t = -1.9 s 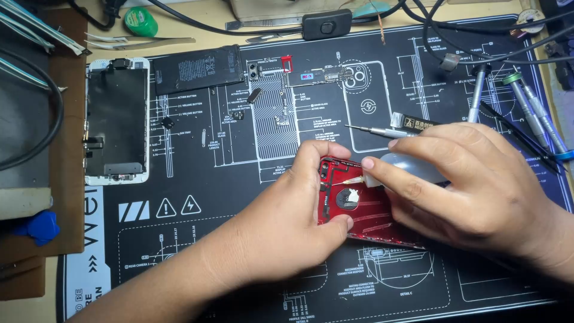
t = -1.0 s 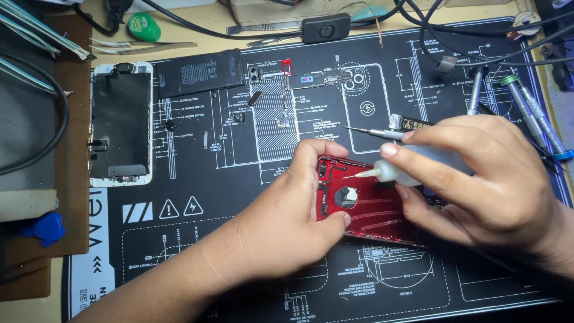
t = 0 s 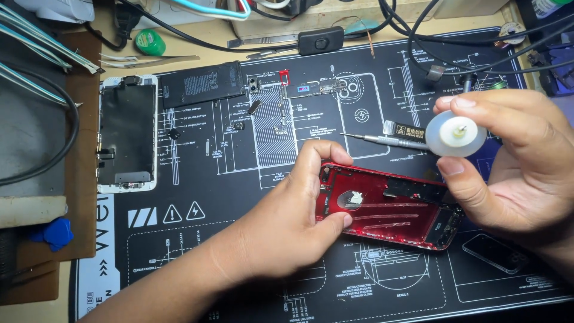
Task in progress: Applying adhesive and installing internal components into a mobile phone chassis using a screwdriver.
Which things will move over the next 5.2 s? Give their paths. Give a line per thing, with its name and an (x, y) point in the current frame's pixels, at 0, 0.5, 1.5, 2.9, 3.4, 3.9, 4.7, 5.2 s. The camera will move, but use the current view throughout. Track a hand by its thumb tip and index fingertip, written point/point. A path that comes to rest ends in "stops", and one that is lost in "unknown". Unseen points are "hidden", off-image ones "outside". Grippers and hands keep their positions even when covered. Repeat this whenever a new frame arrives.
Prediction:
red phone chassis: (389, 207) (388, 210) (381, 209) (378, 208) (373, 205) (369, 205) (375, 221) (366, 229)
needle-tip squeeze bottle: (456, 134) (472, 104) (433, 91) stops
flat black metal pry tool: (408, 132) (408, 132) (408, 132) (445, 129) (411, 189) (432, 170) (377, 203) (356, 214)
left hand: (344, 216)/(347, 168) (340, 220)/(345, 171) (340, 223)/(342, 171) (341, 223)/(341, 168) (339, 222)/(347, 168) (343, 216)/(343, 170) (323, 181)/(349, 182) (312, 196)/(337, 187)
right hand: (443, 156)/(460, 109) (463, 126)/(502, 75) (503, 135)/(505, 134) (477, 133)/(472, 131) (443, 177)/(426, 167) (453, 179)/(443, 155) (390, 216)/(369, 180) (367, 224)/(351, 192)

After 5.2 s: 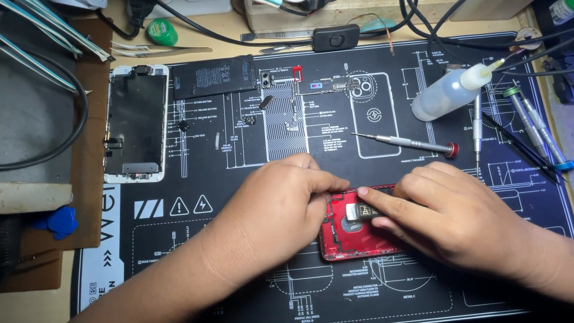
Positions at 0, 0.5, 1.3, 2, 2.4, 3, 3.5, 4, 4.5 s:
flat black metal pry tool: (374, 212) (368, 205) (366, 207) stops
left hand: (324, 194)/(348, 186) (315, 191)/(346, 188) (320, 193)/(344, 191) (321, 192)/(341, 193) stops
right hand: (378, 223)/(364, 191) (375, 219)/(363, 185) (367, 217)/(363, 187) stops

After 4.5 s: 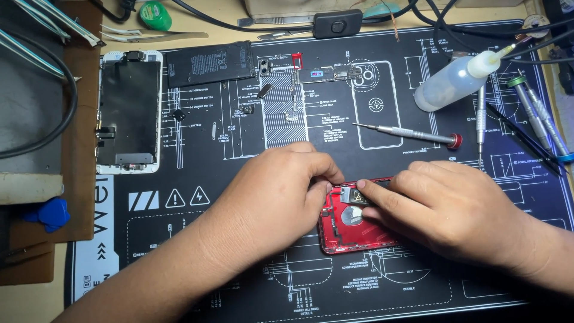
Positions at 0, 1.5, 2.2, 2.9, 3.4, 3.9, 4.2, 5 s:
right hand: (367, 211)/(367, 181) (382, 212)/(366, 188) (380, 209)/(365, 190) (380, 207)/(364, 190) (381, 204)/(365, 191) (383, 200)/(361, 188) (382, 202)/(363, 189) (383, 209)/(362, 197)

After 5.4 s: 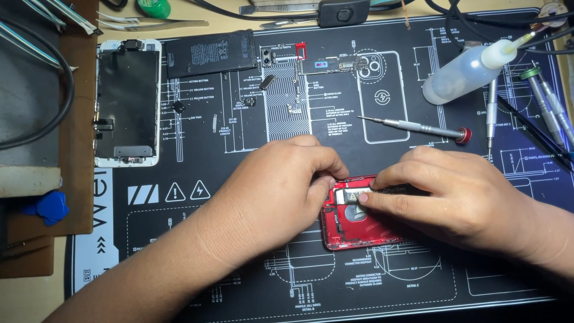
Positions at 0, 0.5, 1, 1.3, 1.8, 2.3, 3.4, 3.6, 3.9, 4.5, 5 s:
red phone chassis: (378, 217) (378, 217) (378, 218) (378, 218) (378, 219) (377, 222) (370, 209) (369, 210) (369, 210) (365, 203) (365, 203)
flat black metal pry tool: (369, 193) (372, 192) (370, 196) (370, 196) (370, 198) (369, 202) (363, 212) (363, 212) (362, 215) (360, 223) (360, 222)
right hand: (387, 208)/(364, 197) (386, 211)/(365, 196) (387, 212)/(362, 200) (387, 212)/(361, 201) (384, 213)/(360, 203) (388, 216)/(362, 205) (397, 215)/(365, 214) (398, 215)/(363, 215) (399, 217)/(364, 217) (402, 221)/(369, 224) (403, 219)/(367, 221)

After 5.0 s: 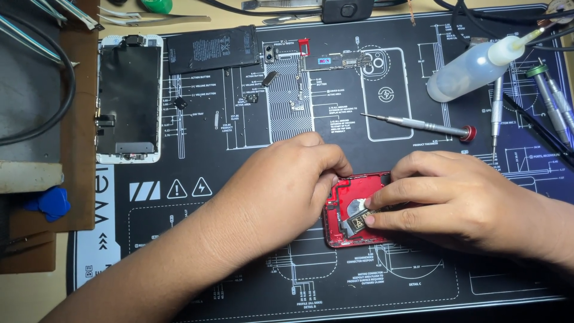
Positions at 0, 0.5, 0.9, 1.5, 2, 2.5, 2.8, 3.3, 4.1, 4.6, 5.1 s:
red phone chassis: (368, 201) (372, 202) (385, 200) (372, 228) (377, 206) (397, 164) (379, 181) (348, 226) (340, 228) (339, 228) (345, 225)
flat black metal pry tool: (362, 220) (366, 215) (410, 187) (470, 157) (466, 163) (494, 153) (519, 143) (475, 171) (433, 169) (442, 164) (452, 160)
left hand: (328, 175)/(345, 176) (332, 172)/(350, 170) (329, 165)/(346, 167) (352, 155)/(368, 174) (351, 125)/(362, 118) (357, 144)/(370, 105) (341, 134)/(377, 112) (341, 173)/(375, 178) (347, 188)/(377, 184) (349, 189)/(381, 183) (346, 176)/(377, 173)
right hand: (406, 217)/(370, 219) (405, 216)/(370, 210) (427, 197)/(407, 170) (424, 179)/(461, 182) (411, 181)/(464, 182) (430, 177)/(479, 168) (489, 170)/(499, 166) (470, 180)/(473, 160) (418, 178)/(403, 170) (430, 169)/(414, 160) (433, 167)/(424, 156)

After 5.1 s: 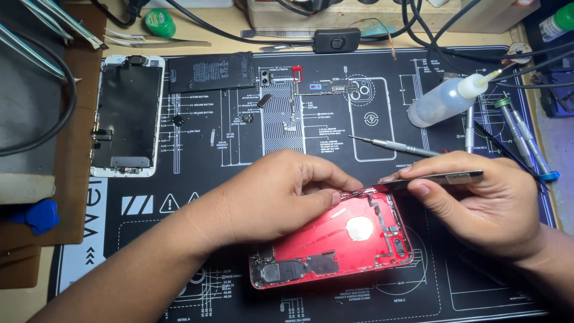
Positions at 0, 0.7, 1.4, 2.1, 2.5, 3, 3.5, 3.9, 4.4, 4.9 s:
flat black metal pry tool: (429, 181) (426, 183) (417, 172) (414, 170) (416, 171) (416, 168) (443, 234) (431, 186) (427, 192) (420, 179)
right hand: (412, 188)/(404, 177) (409, 191)/(400, 176) (405, 180)/(394, 171) (403, 180)/(391, 172) (405, 179)/(392, 172) (407, 175)/(394, 169) (423, 231)/(413, 209) (415, 190)/(405, 180) (408, 200)/(397, 189) (410, 186)/(395, 176)

